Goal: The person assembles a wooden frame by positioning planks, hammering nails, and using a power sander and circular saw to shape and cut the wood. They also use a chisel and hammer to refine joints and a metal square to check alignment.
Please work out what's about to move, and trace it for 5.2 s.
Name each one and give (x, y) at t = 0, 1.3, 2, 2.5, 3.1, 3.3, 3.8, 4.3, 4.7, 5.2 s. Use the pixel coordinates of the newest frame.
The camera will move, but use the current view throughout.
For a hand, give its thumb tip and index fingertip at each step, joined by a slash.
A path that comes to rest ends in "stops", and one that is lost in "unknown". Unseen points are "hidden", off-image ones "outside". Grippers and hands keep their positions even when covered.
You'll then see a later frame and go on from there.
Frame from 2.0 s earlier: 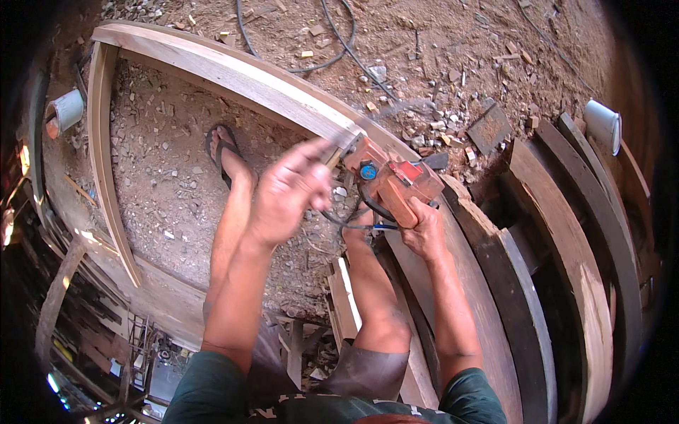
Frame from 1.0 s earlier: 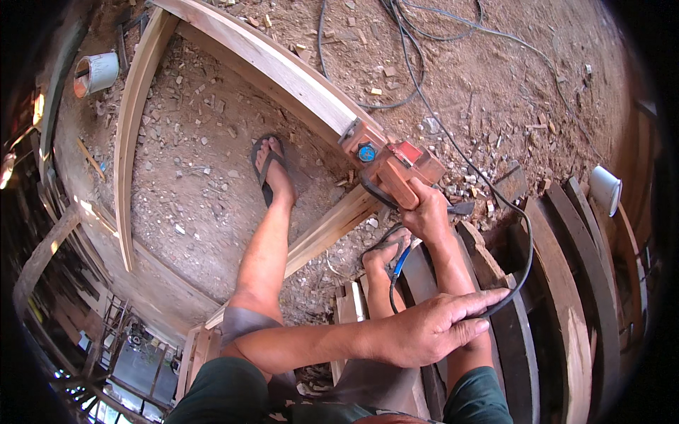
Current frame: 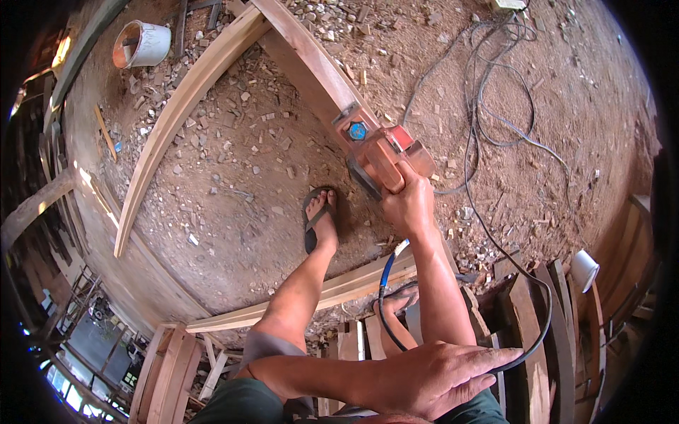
orange electric hand planer: (382, 152) (274, 15) outside (421, 212) (471, 293) (459, 287) (446, 278) (442, 263) (433, 241) (403, 188)
black power cord: (543, 286) outside outside (456, 187) (460, 282) (459, 293) (527, 340) (528, 341) (537, 340) (507, 327)
left hand: (491, 383)/(519, 349) (223, 220)/(311, 69) (199, 119)/(283, 18) (379, 194)/(384, 185) (419, 251)/(406, 245) (422, 273)/(418, 263) (482, 395)/(500, 378) (485, 400)/(505, 383) (492, 398)/(514, 379) (465, 366)/(481, 350)
right hand: (391, 182)/(392, 174) (277, 25)/(291, 18) outside (418, 241)/(427, 226) (465, 319)/(470, 312) (454, 311)/(458, 303) (445, 304)/(449, 302) (443, 289)/(447, 284) (434, 269)/(438, 262) (408, 220)/(411, 212)

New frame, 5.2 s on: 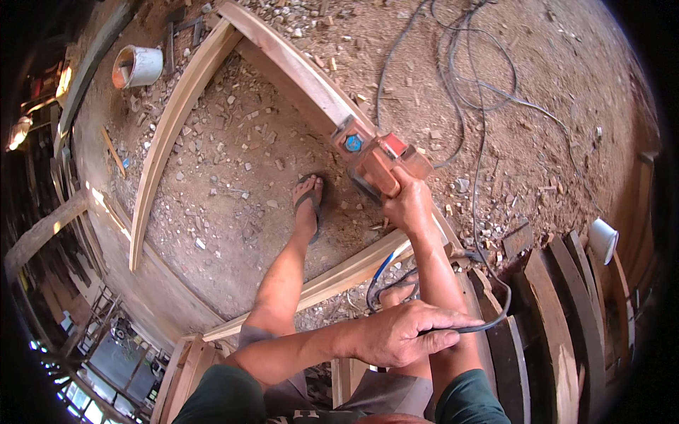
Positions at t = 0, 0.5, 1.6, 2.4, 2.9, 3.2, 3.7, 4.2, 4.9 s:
orange electric hand planer: (378, 158) (320, 89) (244, 21) (228, 1) (374, 216) (463, 278) (532, 210) stops
black power cord: (505, 288) (504, 246) (356, 20) (363, 15) (382, 99) (425, 114) (475, 221) (435, 196) (435, 196)
left hand: (454, 341)/(476, 322) (406, 333)/(458, 289) (150, 67)/(199, 12) (154, 65)/(193, 21) (275, 121)/(310, 107) (333, 128)/(356, 105) (444, 284)/(451, 250) (401, 246)/(390, 234) (362, 239)/(359, 229)
right hand: (388, 190)/(390, 181) (327, 109)/(330, 101) (245, 29)/(249, 21) (214, 5)/outside (370, 249)/(374, 234) (453, 301)/(462, 284) (529, 222)/(532, 213) (537, 226)/(547, 221) (418, 234)/(435, 227)

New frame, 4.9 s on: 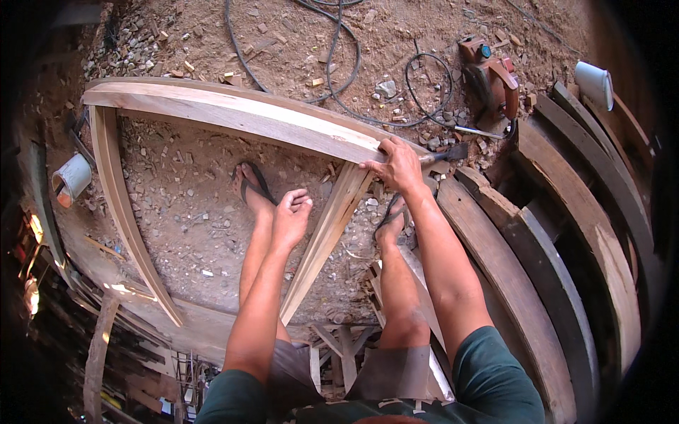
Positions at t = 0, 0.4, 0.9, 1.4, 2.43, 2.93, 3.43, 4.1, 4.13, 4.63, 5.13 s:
orange electric hand planer: (489, 83) (489, 83) (502, 104) (452, 163) (378, 160) (306, 113) (497, 66) (491, 73) stops
left hand: (309, 201)/(305, 192) (300, 222)/(293, 210) (326, 232)/(318, 217) (352, 249)/(345, 235) (350, 250)/(342, 233) (341, 243)/(334, 228) (332, 243)/(323, 227) (332, 243)/(322, 228) (332, 242)/(322, 228) (331, 233)/(323, 219) (325, 228)/(316, 212)
right hand: (364, 165)/(382, 148) (493, 104)/(520, 103) (515, 110)/(517, 101) (457, 194)/(462, 184) (399, 188)/(400, 178) (337, 152)/(332, 132) (500, 80)/(499, 68) (505, 81)/(513, 73) (504, 80)/(514, 73) (389, 101)/(404, 73) (333, 115)/(346, 85)

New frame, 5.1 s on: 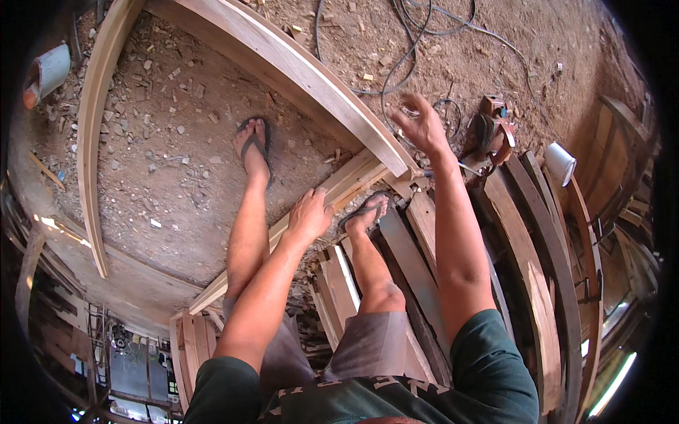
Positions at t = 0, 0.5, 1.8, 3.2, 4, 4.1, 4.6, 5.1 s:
left hand: (328, 206)/(321, 189) (339, 215)/(331, 198) (134, 71)/(108, 63) (130, 59)/(115, 48) (134, 58)/(123, 42) (132, 54)/(126, 43) (93, 49)/(82, 56) (71, 57)/(74, 61)
right hand: (387, 116)/(401, 96) (384, 166)/(394, 149) (196, 8)/outside (202, 17)/outside (204, 14)/outside (209, 14)/outside (197, 14)/outside (192, 17)/outside

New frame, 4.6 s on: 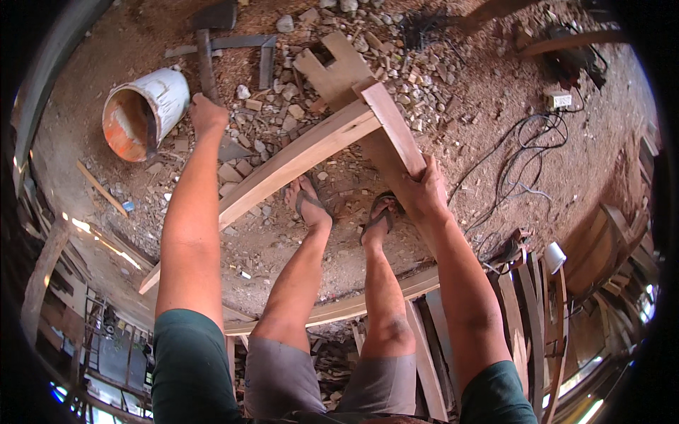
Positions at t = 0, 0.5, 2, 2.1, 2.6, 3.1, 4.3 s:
hatchet with wooden handle: (207, 58) (273, 104) (422, 120) (449, 109) (461, 95) (416, 108) (383, 27)
left hand: (224, 103)/(199, 98) (288, 184)/(275, 177) (418, 288)/(403, 257) (419, 287)/(404, 257) (430, 291)/(423, 262) (441, 299)/(435, 273) (468, 303)/(466, 276)
right hand: (404, 176)/(422, 156) (403, 180)/(427, 155) (423, 152)/(416, 143) (439, 138)/(433, 131) (437, 123)/(436, 118) (420, 119)/(422, 116) (372, 45)/(376, 42)

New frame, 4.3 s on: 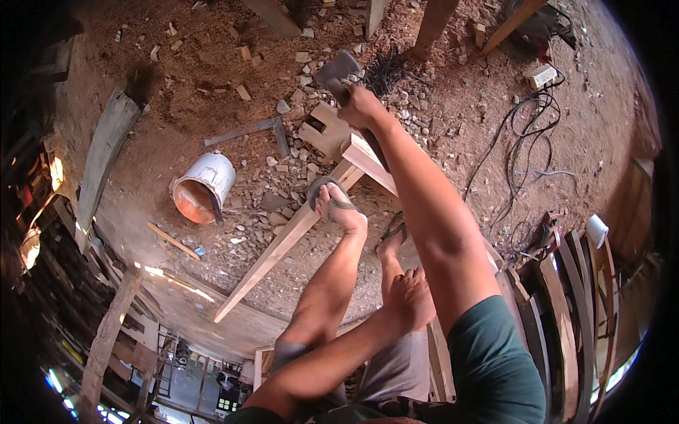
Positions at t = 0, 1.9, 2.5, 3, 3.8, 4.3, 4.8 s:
hatchet with wooden handle: (348, 93) (268, 98) stops
metal try square: (258, 127) (258, 127) (258, 127) (258, 127) (258, 127) (270, 143) (354, 176)
black marking pen: hidden hidden (437, 347) (344, 193) (321, 163) (311, 149) (419, 144)
left hand: (446, 296)/(444, 274) (274, 322)/(270, 315) (356, 333)/(337, 318) (374, 319)/(358, 306) (398, 324)/(381, 317) (403, 321)/(384, 315) (426, 244)/(401, 231)

